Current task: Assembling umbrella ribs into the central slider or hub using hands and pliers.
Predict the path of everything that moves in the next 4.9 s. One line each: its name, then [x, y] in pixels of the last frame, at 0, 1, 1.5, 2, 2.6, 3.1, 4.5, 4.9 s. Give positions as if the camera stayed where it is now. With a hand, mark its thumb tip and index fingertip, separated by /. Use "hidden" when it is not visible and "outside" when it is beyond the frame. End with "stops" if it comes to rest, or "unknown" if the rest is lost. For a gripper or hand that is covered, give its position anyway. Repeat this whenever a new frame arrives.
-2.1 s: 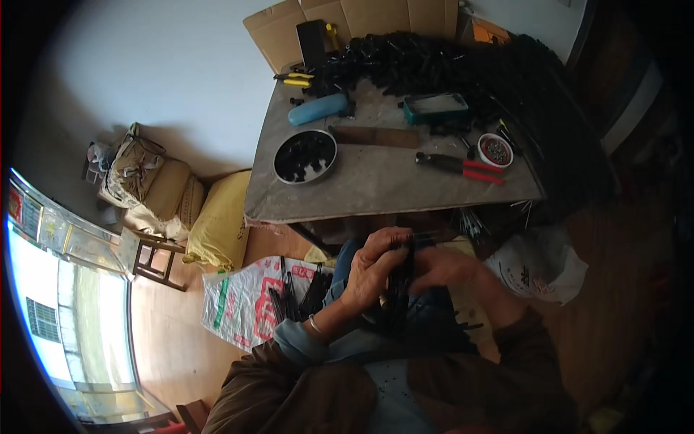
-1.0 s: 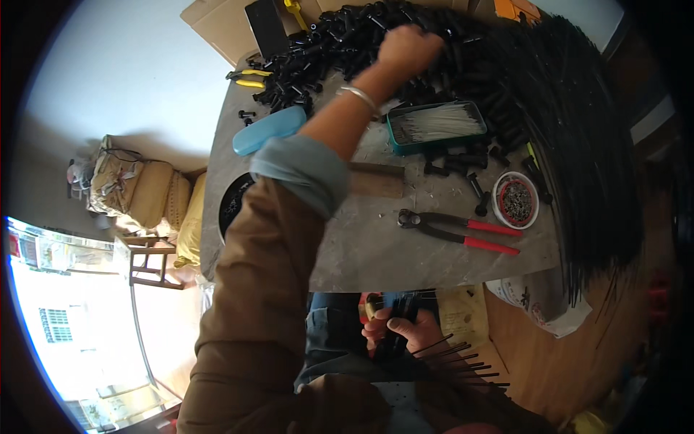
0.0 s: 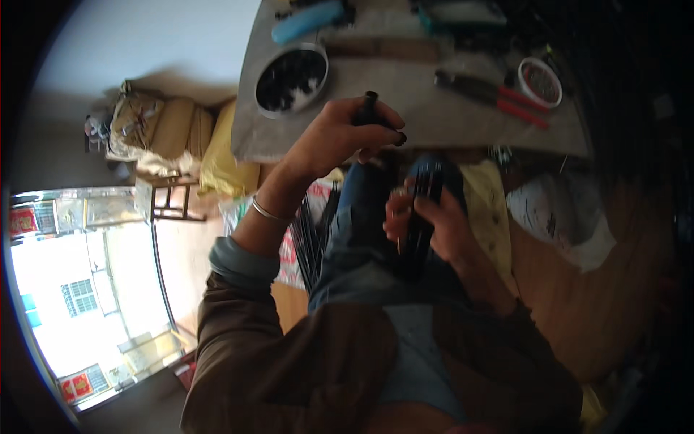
bundle of black umbrella ribs: [419, 226] [397, 247] [394, 246] [391, 247] [385, 250] [392, 249] [392, 255] [390, 257]
black plastic umbrella slider: [373, 112] [353, 155] [347, 154] [345, 156] [340, 156] [339, 182] [338, 191] [338, 193]
left hand: [393, 137]/[396, 130] [379, 159]/[385, 150] [369, 155]/[378, 155] [371, 159]/[374, 152] [374, 167]/[372, 162] [368, 189]/[371, 174] [366, 188]/[375, 186] [366, 189]/[376, 187]
right hand: [419, 197]/[407, 196] [398, 210]/[387, 207] unknown

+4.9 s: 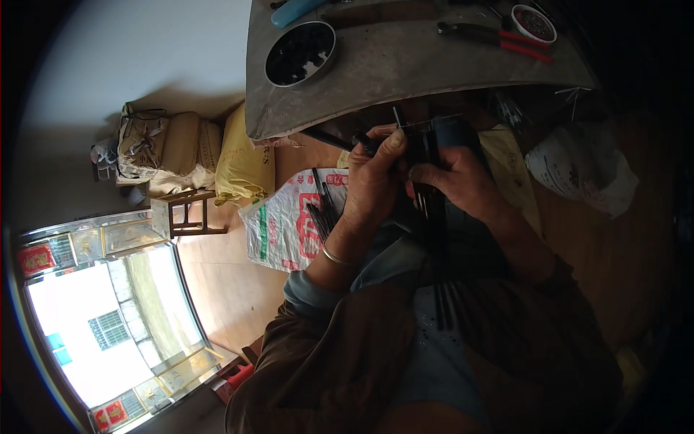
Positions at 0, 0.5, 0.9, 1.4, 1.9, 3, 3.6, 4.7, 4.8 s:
black plastic umbrella slider: [367, 142] [367, 143] [365, 145] [367, 151] [377, 153] [400, 105] stops
left hand: [396, 132]/[404, 132] [395, 138]/[404, 133] [394, 140]/[405, 136] [396, 146]/[408, 140] [410, 143]/[417, 141] [400, 94]/[426, 92] [393, 94]/[415, 81] [387, 103]/[394, 61] [386, 105]/[395, 61]
right hand: [412, 171]/[413, 172] [415, 170]/[418, 184] [412, 170]/[412, 177] [416, 170]/[409, 174] [417, 165]/[414, 142] [413, 158]/[414, 152] stops

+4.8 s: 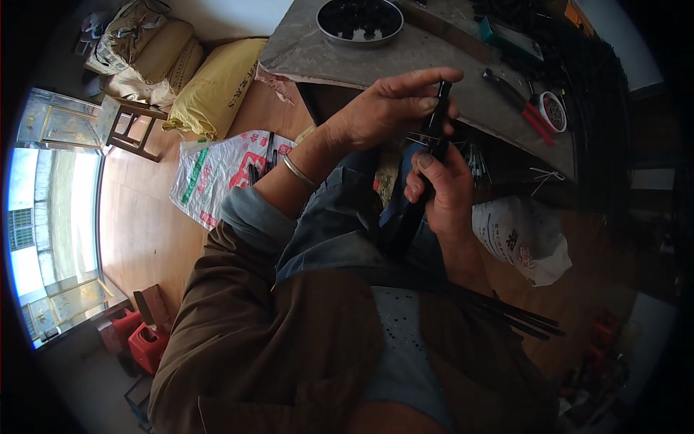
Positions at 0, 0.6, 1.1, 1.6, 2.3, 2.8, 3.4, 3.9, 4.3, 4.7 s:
bundle of black umbrella ribs: [414, 209] [415, 209] [418, 206] [420, 208] [426, 208] [425, 208] [429, 209] [430, 212] [428, 211] [433, 214]
black plastic umbrella slider: [439, 110] [435, 110] [435, 108] [438, 110] [445, 113] [443, 115] [448, 116] [455, 122] [451, 118] [456, 125]
left hand: [433, 104]/[456, 76] [427, 105]/[450, 77] [434, 138]/[433, 116] [434, 152]/[435, 134] [437, 151]/[439, 135] [439, 155]/[443, 137] [440, 154]/[446, 130] [443, 161]/[454, 139] [442, 157]/[452, 138] [444, 161]/[453, 145]
right hand: [426, 158]/[423, 152] [427, 155]/[425, 152] [430, 154]/[424, 150] [424, 163]/[424, 161] [425, 169]/[423, 169] [424, 170]/[421, 174] [436, 164]/[427, 167] [437, 168]/[426, 175] [431, 172]/[428, 184] [435, 178]/[430, 189]

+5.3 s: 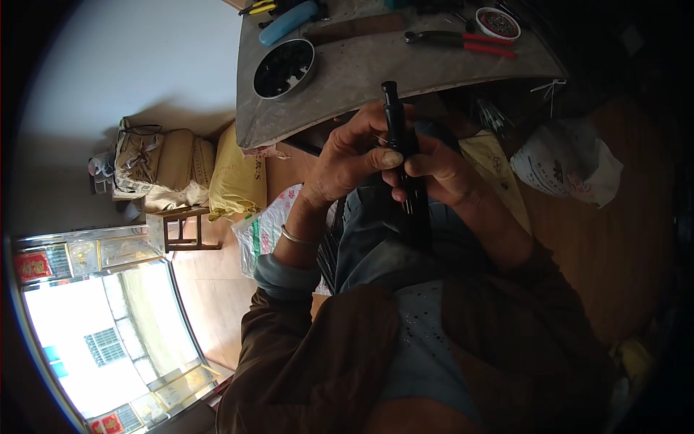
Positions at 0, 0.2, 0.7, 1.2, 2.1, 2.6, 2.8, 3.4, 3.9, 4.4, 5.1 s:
bundle of black umbrella ribs: [414, 199] [416, 192] [392, 165] [389, 172] [388, 174] [382, 176] [384, 178] [376, 173] [378, 173] [378, 178] [378, 183]
black plastic umbrella slider: [394, 111] [396, 100] [386, 78] [375, 83] [373, 92] [366, 93] [369, 98] [356, 93] [355, 92] [357, 99] [364, 103]
left hand: [399, 157]/[402, 132] [382, 140]/[378, 112] [389, 111]/[376, 97] [384, 117]/[380, 103] [381, 129]/[373, 110] [379, 130]/[375, 116] [383, 135]/[383, 118] [367, 123]/[366, 113] [369, 123]/[363, 114] [369, 132]/[363, 117] [368, 133]/[379, 121]
right hand: [407, 165]/[381, 148] [408, 150]/[387, 137] [390, 120]/[386, 110] [383, 133]/[389, 122] [381, 139]/[389, 146] [372, 148]/[385, 150] [378, 149]/[389, 155] [372, 142]/[378, 146] [372, 145]/[382, 149] [373, 145]/[390, 154] [376, 151]/[383, 147]

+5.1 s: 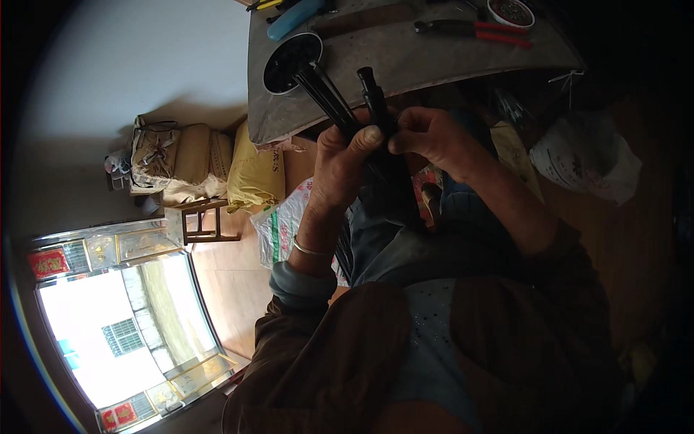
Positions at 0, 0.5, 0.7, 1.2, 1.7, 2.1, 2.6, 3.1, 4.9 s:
bundle of black umbrella ribs: [389, 178] [393, 176] [395, 177] [388, 170] [386, 166] [382, 168] [384, 173] [386, 174] [383, 162]
black plastic umbrella slider: [373, 97] [377, 91] [382, 94] [368, 85] [367, 82] [369, 87] [370, 89] [369, 88] [362, 83]
left hand: [378, 128]/[389, 114] [375, 119]/[402, 114] [373, 120]/[407, 117] [366, 107]/[393, 102] [367, 103]/[386, 95] [371, 112]/[386, 102] [369, 116]/[385, 106] [365, 112]/[385, 107] [364, 107]/[383, 108]
right hand: [387, 145]/[396, 140] [389, 147]/[380, 119] [393, 151]/[387, 125] [387, 129]/[396, 106] [390, 129]/[399, 143] [389, 131]/[400, 149] [387, 127]/[396, 139] [385, 129]/[381, 107] [393, 112]/[392, 113]

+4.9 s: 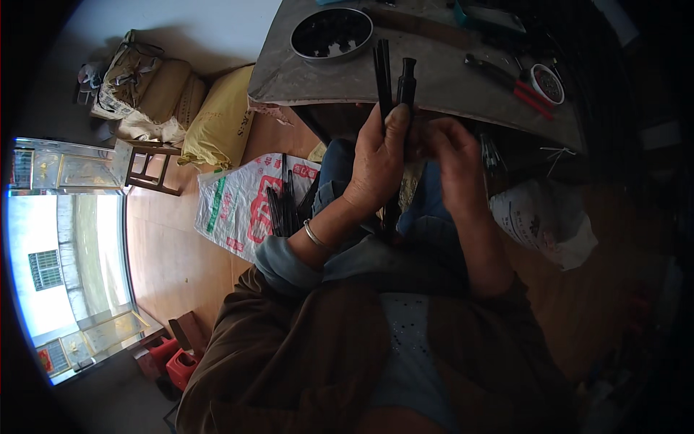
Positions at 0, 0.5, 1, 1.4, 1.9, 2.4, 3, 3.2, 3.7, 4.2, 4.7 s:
bundle of black umbrella ribs: [395, 168] [395, 168] [400, 173] [389, 173] [394, 169] [397, 175] [401, 180] [406, 182] [405, 184] [401, 181] [404, 178]
black plastic umbrella slider: [407, 85] [401, 86] [414, 100] [396, 82] [402, 83] [408, 89] [415, 95] [428, 98] [432, 104] [430, 97] [434, 97]
red-handled pliers: [511, 82] [511, 82] [503, 81] [520, 86] [467, 162] [467, 192] [465, 190] [475, 207] [464, 211] [457, 204] [484, 185]
left hand: [403, 109]/[415, 117] [393, 110]/[409, 126] [404, 120]/[420, 127] [396, 107]/[404, 125] [403, 108]/[410, 120] [406, 114]/[416, 125] [404, 113]/[422, 136] [421, 121]/[429, 141] [420, 124]/[432, 151] [416, 113]/[429, 146] [427, 118]/[435, 133]
right hand: [424, 125]/[419, 124] [426, 125]/[419, 127] [501, 90]/[509, 88] [512, 93]/[517, 97] [474, 162]/[482, 148] [472, 215]/[449, 207] [480, 199]/[472, 192] [508, 224]/[484, 232] [477, 226]/[449, 238] [457, 219]/[456, 239] [479, 214]/[485, 216]

